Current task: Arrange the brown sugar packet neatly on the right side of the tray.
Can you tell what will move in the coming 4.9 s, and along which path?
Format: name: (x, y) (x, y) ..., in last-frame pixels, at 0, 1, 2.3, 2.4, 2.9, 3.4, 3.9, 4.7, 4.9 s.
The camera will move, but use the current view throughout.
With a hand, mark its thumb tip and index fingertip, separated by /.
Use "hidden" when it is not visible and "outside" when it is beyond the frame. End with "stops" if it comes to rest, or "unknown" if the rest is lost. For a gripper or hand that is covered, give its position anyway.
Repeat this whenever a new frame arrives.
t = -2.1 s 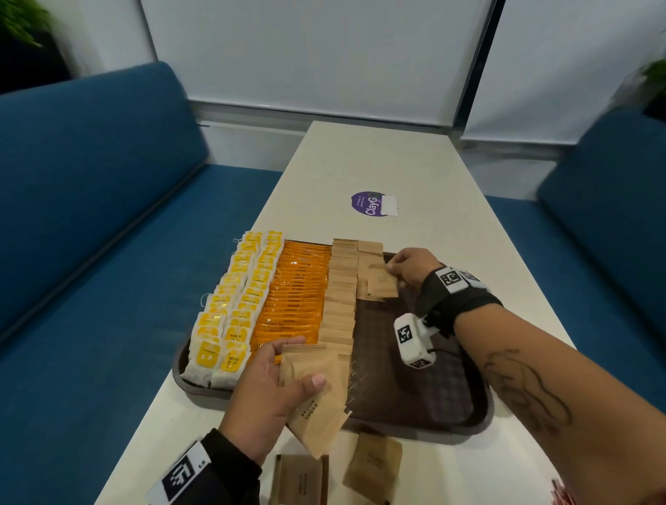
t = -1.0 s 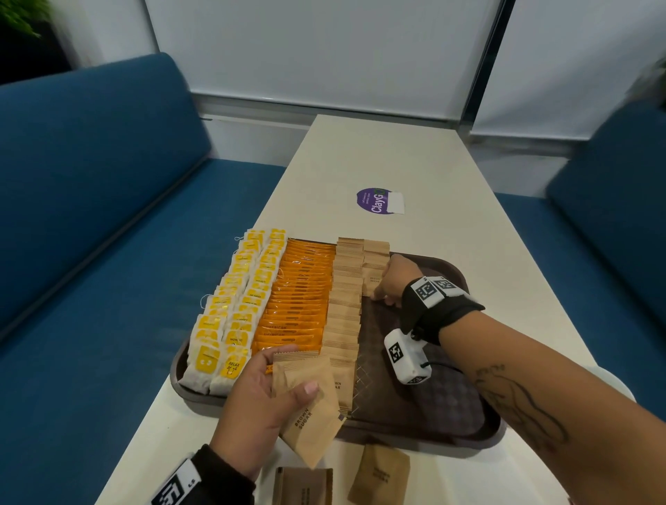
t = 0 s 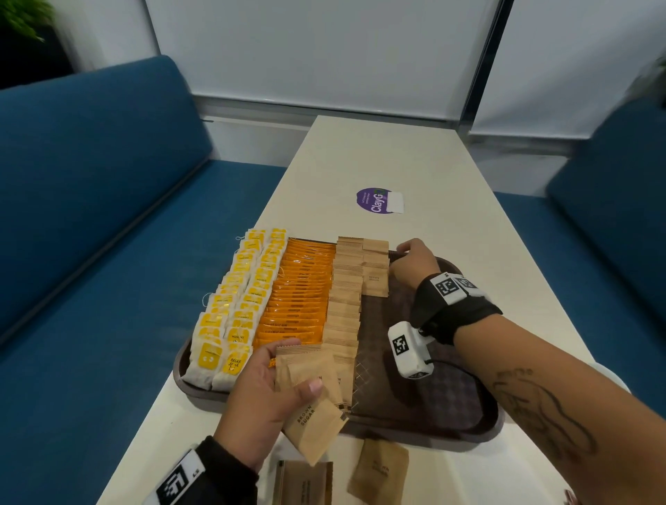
brown sugar packet: hidden (299, 369) (329, 387) (332, 388) (382, 293) (375, 291) (380, 299) hidden hidden
brown sugar packet: (313, 427) (312, 418) (334, 442) (333, 443) (312, 426) (312, 412) (340, 409) (387, 299) (377, 297)
left hand: (323, 394)/(303, 342) (309, 376)/(306, 350) (337, 397)/(333, 349) (339, 398)/(334, 360) (314, 378)/(312, 372) (310, 382)/(309, 357) (337, 385)/(324, 357) (308, 441)/(311, 405) (312, 451)/(314, 410)
right hand: (391, 267)/(397, 250) (382, 282)/(385, 287) (336, 371)/(340, 367) (340, 367)/(344, 364) (393, 279)/(392, 280) (375, 278)/(381, 278) (346, 379)/(348, 359) (394, 292)/(397, 292) (385, 287)/(388, 294)

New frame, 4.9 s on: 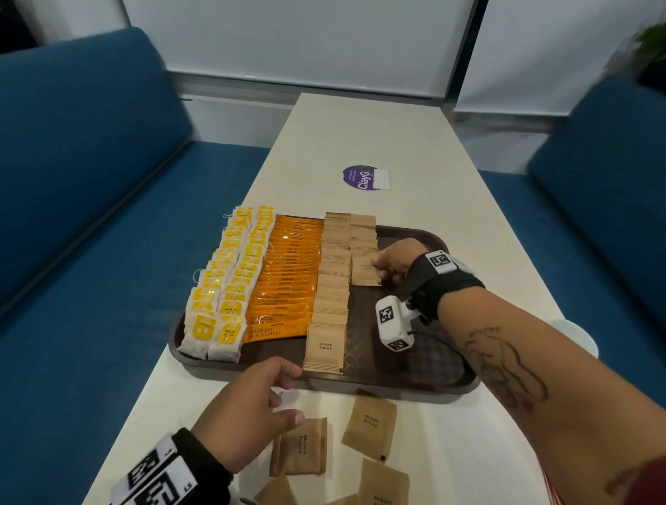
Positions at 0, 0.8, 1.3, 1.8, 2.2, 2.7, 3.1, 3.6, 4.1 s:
brown sugar packet: (301, 446) (301, 446) (331, 462) outside outside outside outside hidden hidden
bunch of brown sugar packets: hidden outside outside (318, 494) outside outside outside (314, 427) (315, 435)
small stack of brown sugar packets: (383, 486) outside outside outside outside outside outside (369, 430) (366, 440)
left hand: (307, 408)/(308, 371) outside/(317, 423) outside/(340, 431) outside/(307, 439) outside/(281, 487) outside/(340, 493) outside/(339, 452) (327, 448)/(316, 402) (326, 470)/(313, 405)
right hand: (373, 259)/(376, 265) outside/(370, 441) outside/(365, 449) outside/(352, 441) outside/(371, 476) outside/(375, 472) outside/(376, 482) (381, 480)/(373, 408) (378, 493)/(375, 416)

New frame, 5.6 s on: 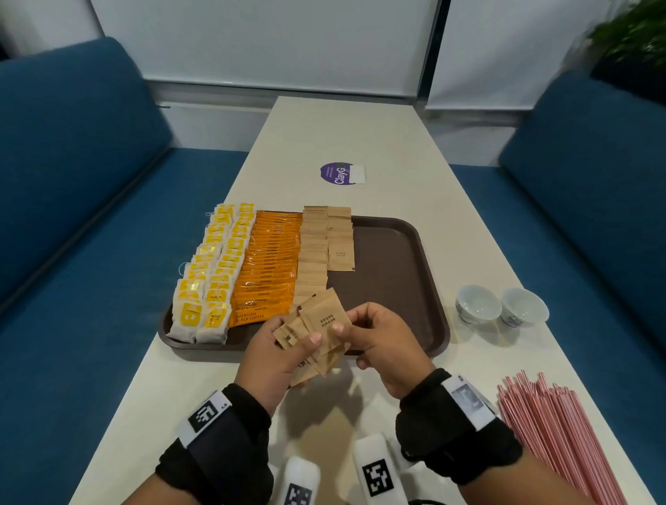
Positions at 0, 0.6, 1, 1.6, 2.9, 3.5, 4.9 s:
bunch of brown sugar packets: (304, 346) (301, 336) (298, 335) (298, 333) (291, 337) (295, 338) (290, 342)
brown sugar packet: (327, 318) (360, 239) (344, 263) (340, 261) hidden hidden hidden
left hand: (318, 332)/(311, 320) (305, 329)/(300, 317) (302, 328)/(296, 316) (303, 327)/(296, 314) (297, 330)/(287, 316) (301, 330)/(290, 318) (292, 322)/(292, 321)
right hand: (333, 323)/(346, 325) (366, 240)/(367, 237) (344, 256)/(354, 260) (340, 241)/(353, 248) (353, 255)/(356, 248) (344, 260)/(346, 267) (363, 262)/(363, 253)

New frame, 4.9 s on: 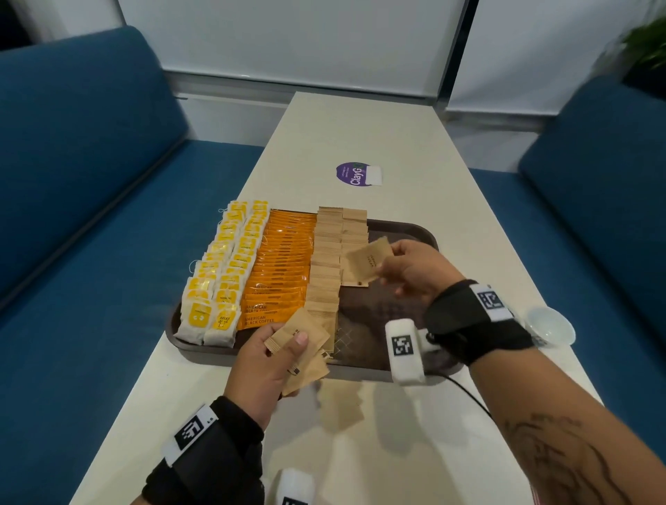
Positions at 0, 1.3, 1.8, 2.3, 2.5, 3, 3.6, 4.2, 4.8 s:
bunch of brown sugar packets: (300, 351) (313, 361) (317, 361) (308, 349) (304, 349) (313, 350) (322, 365) (306, 360) (298, 354)
brown sugar packet: (370, 259) (356, 279) hidden hidden hidden hidden hidden hidden hidden
brown sugar packet: hidden (309, 331) (339, 301) (358, 287) (353, 287) (355, 287) (355, 287) hidden hidden
brown sugar packet: hidden hidden hidden hidden hidden hidden (335, 355) (362, 284) (354, 292)
left hand: (303, 330)/(303, 330) (321, 339)/(310, 332) (324, 357)/(317, 327) (315, 345)/(308, 324) (309, 346)/(300, 324) (317, 346)/(307, 323) (311, 338)/(318, 332) (314, 355)/(310, 335) (307, 350)/(298, 327)
right hand: (379, 270)/(379, 261) (320, 339)/(326, 325) (349, 301)/(360, 300) (363, 275)/(365, 268) (352, 277)/(355, 269) (360, 258)/(372, 254) (340, 362)/(350, 350) (371, 283)/(373, 280) (355, 286)/(365, 291)

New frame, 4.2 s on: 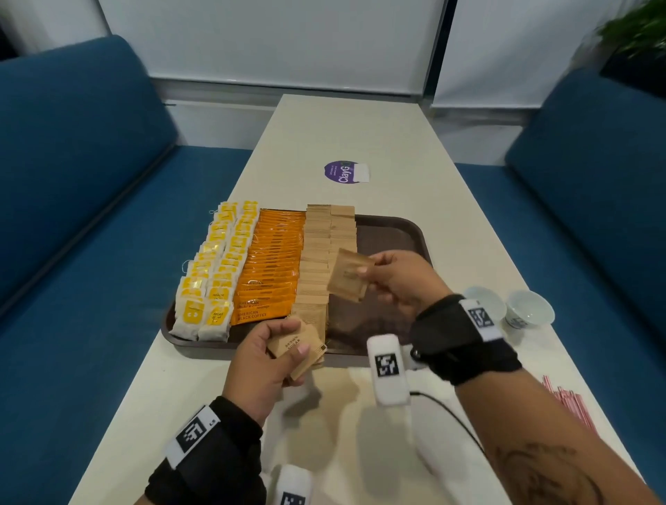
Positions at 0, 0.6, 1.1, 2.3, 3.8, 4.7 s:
brown sugar packet: hidden hidden hidden (360, 277) (345, 297) hidden
brown sugar packet: hidden hidden hidden hidden (331, 346) (343, 305)
left hand: (306, 344)/(300, 325) (299, 340)/(289, 319) (313, 338)/(294, 305) (288, 336)/(285, 311) (317, 347)/(309, 311) (292, 347)/(282, 313)
right hand: (358, 274)/(359, 271) (344, 279)/(355, 283) (339, 267)/(353, 263) (365, 279)/(365, 277) (328, 354)/(337, 336) (356, 308)/(359, 304)

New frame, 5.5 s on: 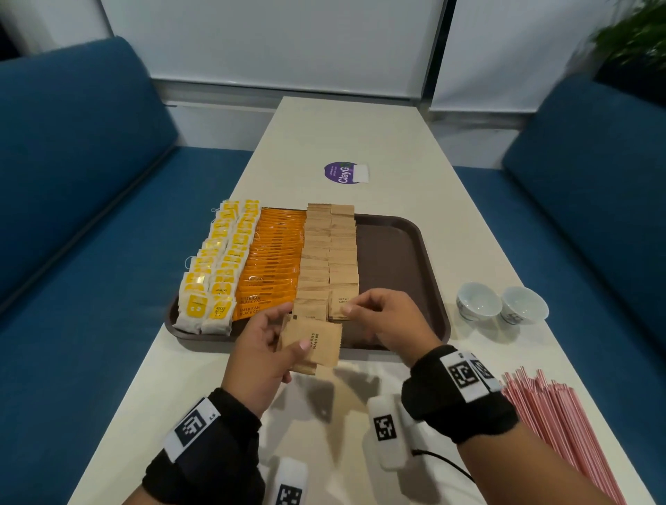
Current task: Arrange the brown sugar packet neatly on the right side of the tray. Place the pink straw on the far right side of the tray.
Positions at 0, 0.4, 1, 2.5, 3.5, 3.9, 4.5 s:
brown sugar packet: hidden (334, 341) (368, 304) (347, 307) hidden hidden hidden
brown sugar packet: hidden hidden hidden (331, 340) (341, 323) stops
bunch of pink straws: (559, 430) (559, 430) (559, 430) (559, 430) (559, 430) (559, 430) (550, 450)
left hand: (306, 341)/(294, 305) (322, 340)/(308, 313) (303, 341)/(303, 326) (325, 345)/(329, 325) (298, 357)/(294, 329) (340, 377)/(342, 347) (520, 453)/(507, 409)
right hand: (342, 306)/(344, 310) (335, 358)/(345, 347) (375, 307)/(381, 296) (345, 359)/(358, 345) (345, 325)/(341, 325) (364, 330)/(377, 321) (504, 440)/(575, 422)

